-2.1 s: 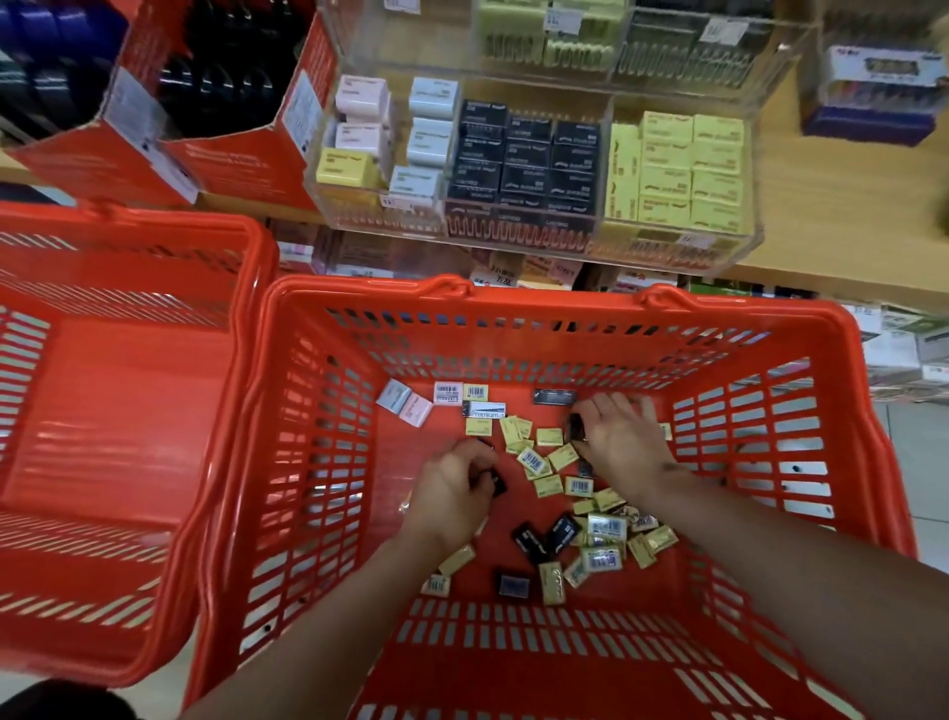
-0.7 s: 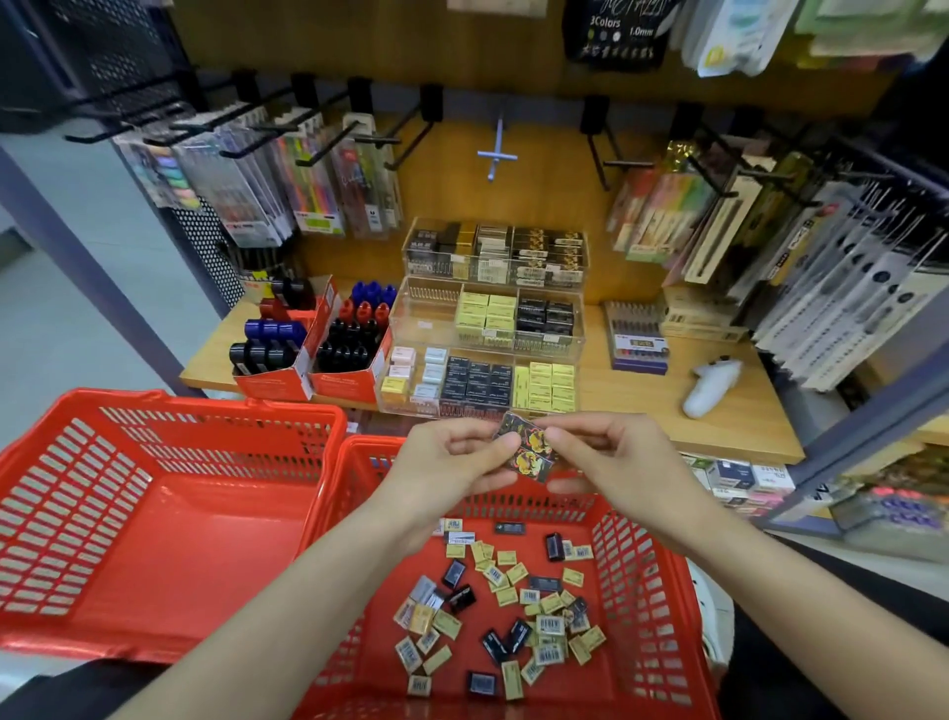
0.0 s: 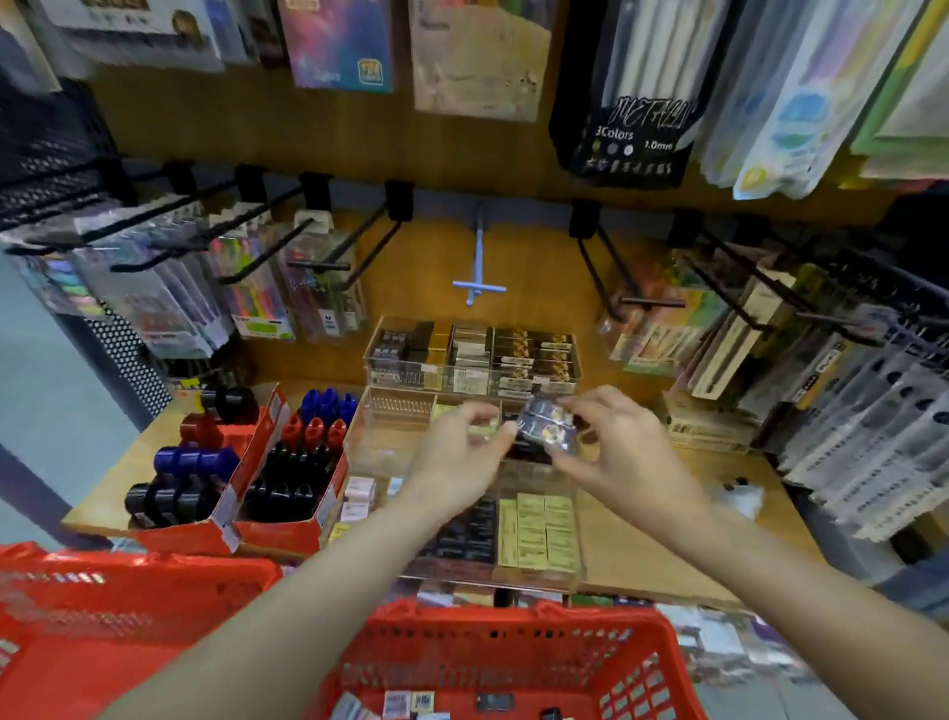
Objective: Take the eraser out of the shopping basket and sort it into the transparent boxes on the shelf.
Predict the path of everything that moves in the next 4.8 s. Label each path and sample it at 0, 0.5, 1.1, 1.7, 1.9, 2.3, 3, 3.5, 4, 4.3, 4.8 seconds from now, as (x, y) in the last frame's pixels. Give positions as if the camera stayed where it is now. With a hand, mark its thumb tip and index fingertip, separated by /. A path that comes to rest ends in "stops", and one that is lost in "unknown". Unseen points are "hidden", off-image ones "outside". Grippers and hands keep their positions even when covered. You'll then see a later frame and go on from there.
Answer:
black cartoon-print erasers: (546, 425) (551, 357) hidden hidden hidden hidden hidden hidden hidden hidden hidden
left hand: (514, 426)/(504, 413) (532, 407)/(522, 348) (530, 416)/(518, 350) (504, 462)/(517, 436) (465, 657)/(475, 648) outside outside outside outside outside outside
right hand: (548, 450)/(555, 401) (556, 369)/(563, 360) (544, 372)/(556, 345) (556, 452)/(542, 439) (547, 662)/(527, 661) outside outside outside outside outside/(495, 694) outside/(497, 714)

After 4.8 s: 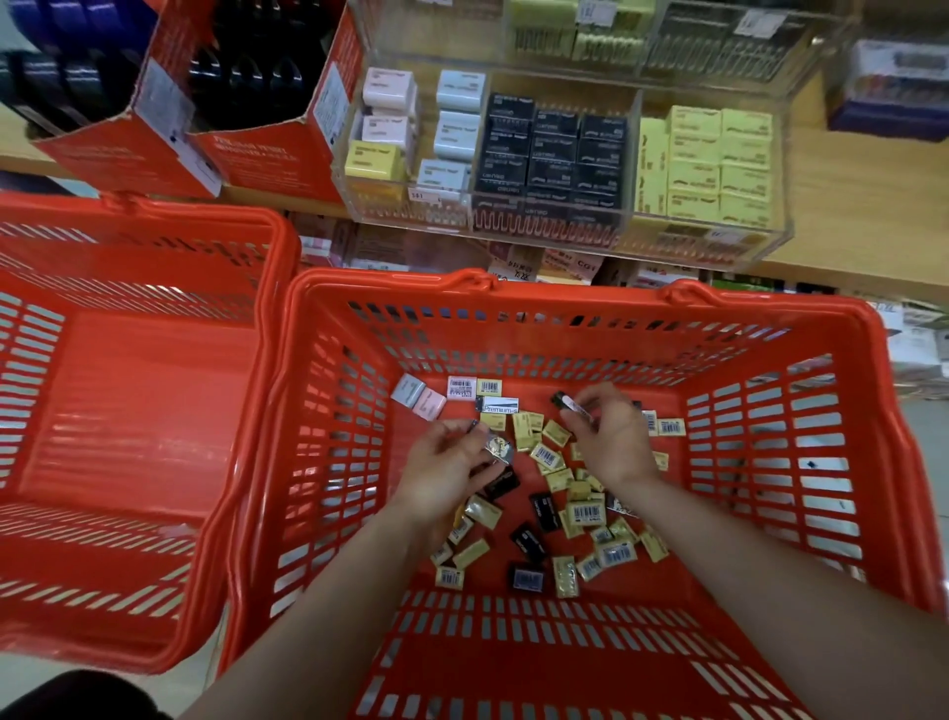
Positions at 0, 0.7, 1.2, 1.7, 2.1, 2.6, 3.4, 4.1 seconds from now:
black cartoon-print eraser: (497, 447) (511, 445) (431, 429) (460, 422) (538, 279) outside outside outside
black cartoon-print eraser: (572, 407) (524, 424) (441, 411) (468, 401) (560, 242) outside outside outside
white and black eraser: (500, 404) (500, 404) (500, 404) (519, 406) (679, 212) outside outside hidden
left hand: (484, 425)/(484, 426) (498, 420)/(501, 409) (423, 404)/(431, 406) (440, 393)/(445, 398) (513, 213)/(521, 226) outside outside outside
right hand: (563, 412)/(572, 407) (523, 447)/(532, 416) (495, 407)/(508, 389) (521, 413)/(520, 413) (703, 233)/(707, 210) outside outside outside

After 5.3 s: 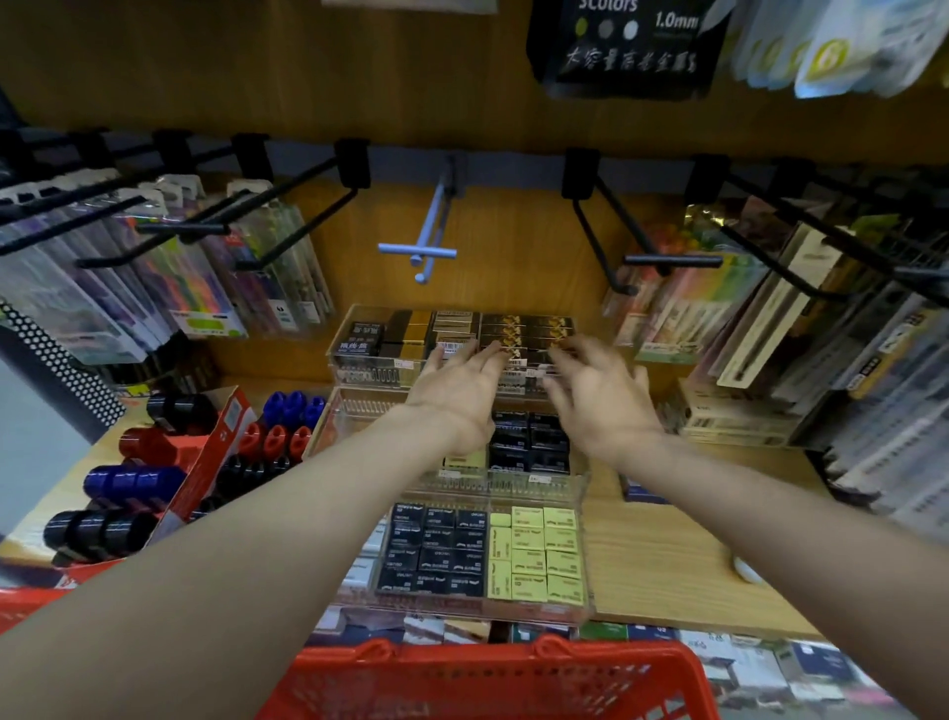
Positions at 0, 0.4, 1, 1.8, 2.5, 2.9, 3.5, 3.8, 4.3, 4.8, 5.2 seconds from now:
left hand: (496, 415)/(505, 341) (501, 422)/(518, 353) outside outside outside outside outside outside outside outside outside
right hand: (544, 373)/(552, 343) (528, 396)/(539, 346) outside outside outside outside outside outside outside outside outside

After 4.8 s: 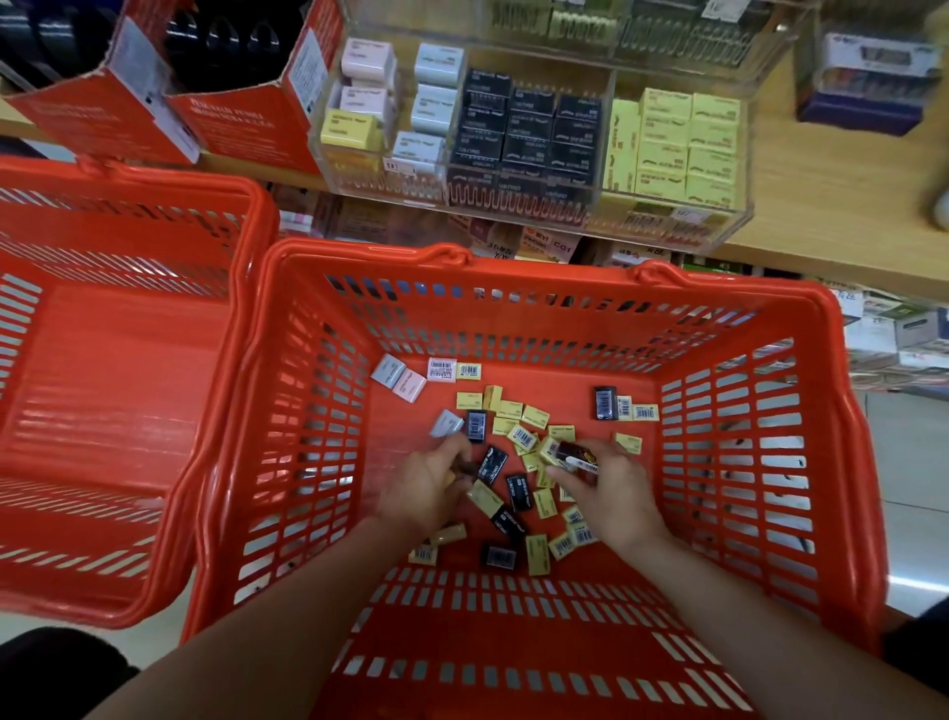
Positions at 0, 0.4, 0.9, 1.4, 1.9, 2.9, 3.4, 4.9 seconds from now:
golden-yellow eraser: hidden hidden (393, 139) (432, 5) outside outside outside outside
black cartoon-print eraser: (577, 459) (621, 406) outside outside outside outside hidden hidden
white and black eraser: (463, 468) (481, 423) (556, 218) outside outside outside outside outside
pale yellow-green barcode eraser: (550, 450) (587, 384) (705, 199) (645, 70) outside outside outside outside
left hand: (469, 478)/(473, 458) (503, 402)/(510, 389) (609, 143)/(631, 194) (640, 11)/(630, 47) outside outside outside outside
right hand: (548, 466)/(570, 438) (579, 402)/(572, 420) (760, 307)/(779, 85) outside/(781, 43) outside outside outside outside

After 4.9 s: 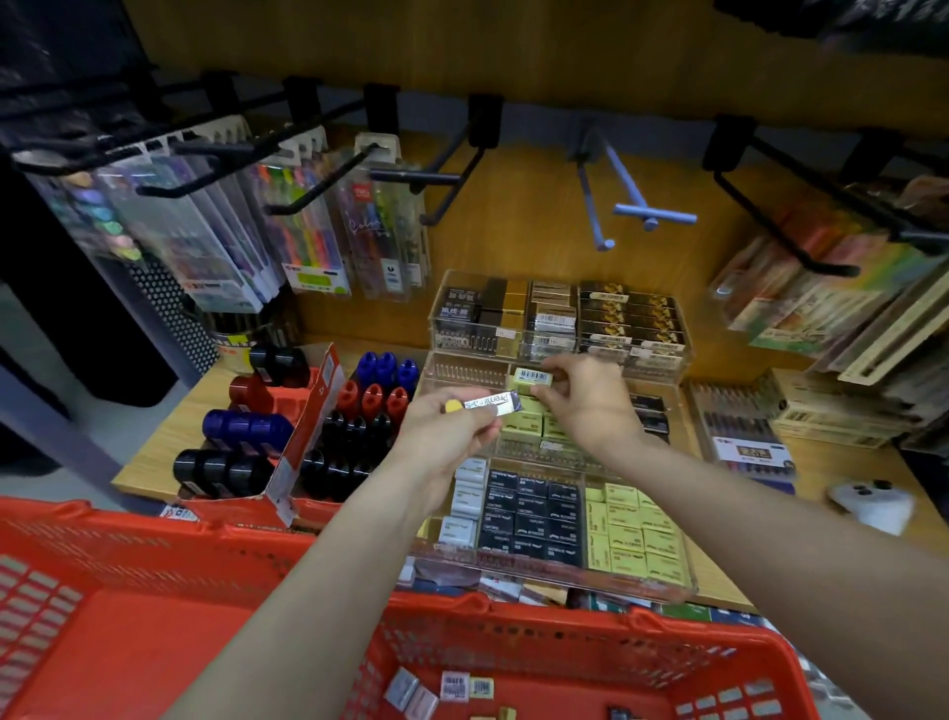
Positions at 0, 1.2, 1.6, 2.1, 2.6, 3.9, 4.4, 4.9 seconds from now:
golden-yellow eraser: (454, 405) (489, 405) (495, 393) (504, 390) (665, 396) (441, 390) stops
white and black eraser: (492, 404) (544, 399) (564, 315) (551, 325) hidden hidden hidden hidden
left hand: (496, 418)/(494, 401) (538, 410)/(530, 393) (534, 413)/(526, 376) (520, 409)/(509, 356) (568, 410)/(559, 366) (419, 435)/(418, 378) (416, 441)/(417, 382) (426, 475)/(443, 440)
right hand: (532, 384)/(541, 359) (556, 427)/(549, 380) (576, 314)/(581, 297) (569, 366)/(561, 337) (675, 388)/(668, 381) (453, 392)/(455, 386) (466, 422)/(451, 417) (499, 448)/(472, 445)

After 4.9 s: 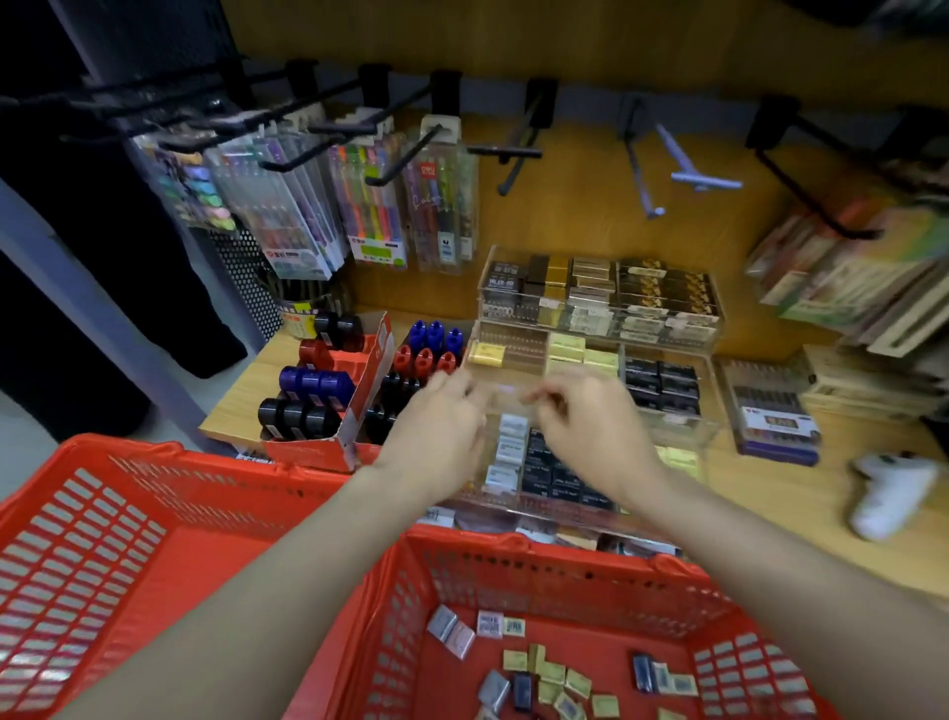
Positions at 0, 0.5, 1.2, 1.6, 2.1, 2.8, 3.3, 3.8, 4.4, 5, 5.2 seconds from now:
handful of small yellow erasers: hidden hidden hidden (547, 715) outside outside (620, 671) (672, 638) (614, 537) (609, 498) (609, 516)
small yellow eraser: hidden hidden hidden hidden hidden hidden hidden (761, 694) (713, 541) (658, 450) (665, 453)
left hand: (478, 423)/(491, 395) outside outside (548, 703)/(557, 697) (515, 707)/(527, 700) (522, 715)/(535, 709) (622, 586)/(654, 634) (700, 593)/(713, 592) (645, 527)/(643, 514) (642, 491)/(638, 482) (637, 507)/(638, 497)
right hand: (544, 400)/(519, 397) outside outside outside/(563, 696) outside/(577, 674) outside/(574, 697) outside/(613, 629) outside/(726, 610) (727, 548)/(698, 530) (672, 441)/(679, 438) (672, 449)/(690, 448)

